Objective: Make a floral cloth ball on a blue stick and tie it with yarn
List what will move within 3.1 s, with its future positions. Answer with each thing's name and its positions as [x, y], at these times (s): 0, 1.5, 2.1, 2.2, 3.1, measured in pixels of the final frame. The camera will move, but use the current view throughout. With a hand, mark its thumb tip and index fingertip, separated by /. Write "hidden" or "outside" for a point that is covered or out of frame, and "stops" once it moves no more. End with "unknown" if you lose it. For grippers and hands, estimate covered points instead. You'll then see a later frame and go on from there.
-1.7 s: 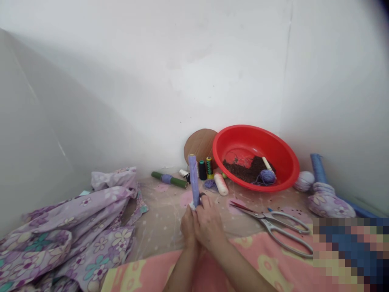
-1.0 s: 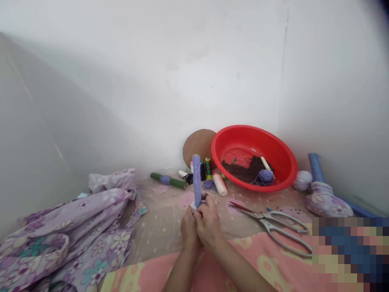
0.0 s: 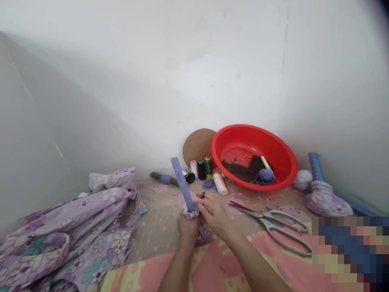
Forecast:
floral cloth ball on blue stick: [190, 205] [189, 207] [182, 206] [182, 206] [190, 211]
black thimble ring: [202, 195] [201, 195] [199, 208] [199, 209] hidden
left hand: [199, 211]/[197, 210] [198, 212]/[199, 212] [198, 210]/[197, 209] [198, 212]/[197, 210] [206, 219]/[201, 215]
right hand: [200, 206]/[196, 211] [196, 213]/[194, 208] [202, 207]/[194, 211] [198, 217]/[193, 212] [197, 245]/[192, 223]

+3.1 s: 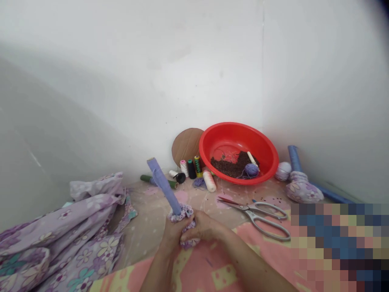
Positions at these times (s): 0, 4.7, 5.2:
floral cloth ball on blue stick: [177, 211] [173, 249] [177, 253]
left hand: [193, 217]/[190, 213] [183, 208]/[185, 223] unknown
right hand: [184, 244]/[180, 222] [176, 230]/[176, 231] [179, 231]/[176, 231]

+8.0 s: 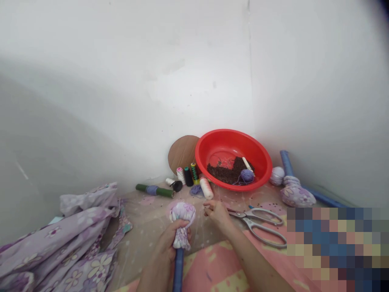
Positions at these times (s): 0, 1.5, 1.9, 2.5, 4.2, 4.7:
floral cloth ball on blue stick: hidden [186, 248] [182, 248] hidden [156, 242] [176, 246]
right hand: [207, 210]/[203, 206] [196, 206]/[195, 208] [200, 203]/[200, 208] [204, 200]/[207, 205] [203, 205]/[202, 205] [193, 224]/[192, 195]

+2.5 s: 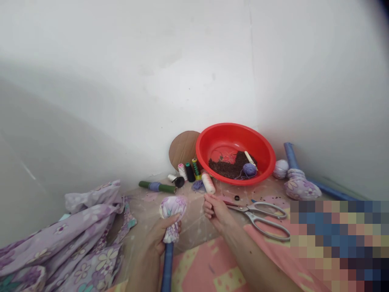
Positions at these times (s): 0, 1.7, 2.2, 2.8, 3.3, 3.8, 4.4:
floral cloth ball on blue stick: hidden [158, 237] [177, 240] [181, 243] [182, 249] [179, 260] [162, 226]
right hand: [205, 195]/[209, 200] [204, 200]/[203, 200] [194, 219]/[193, 190] [198, 224]/[192, 197] [198, 231]/[189, 201] [196, 242]/[185, 208] [198, 218]/[193, 195]

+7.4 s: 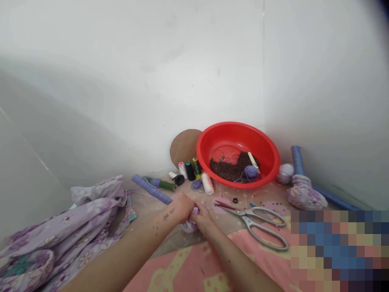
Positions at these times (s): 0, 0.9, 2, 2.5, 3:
floral cloth ball on blue stick: [169, 201] [165, 206] [166, 202] [163, 203] [175, 228]
right hand: [190, 215]/[187, 205] [187, 219]/[185, 203] [195, 204]/[193, 201] [203, 198]/[193, 198] [203, 200]/[199, 190]

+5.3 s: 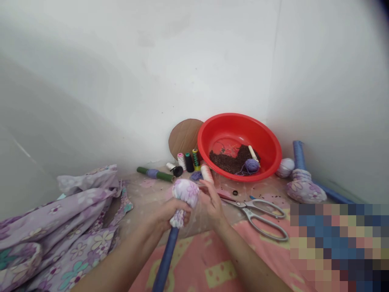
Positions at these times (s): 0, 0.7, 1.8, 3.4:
floral cloth ball on blue stick: hidden [172, 218] [173, 213] [184, 221]
right hand: [201, 195]/[200, 185] [208, 255]/[207, 257] [186, 238]/[186, 249] [188, 197]/[186, 180]

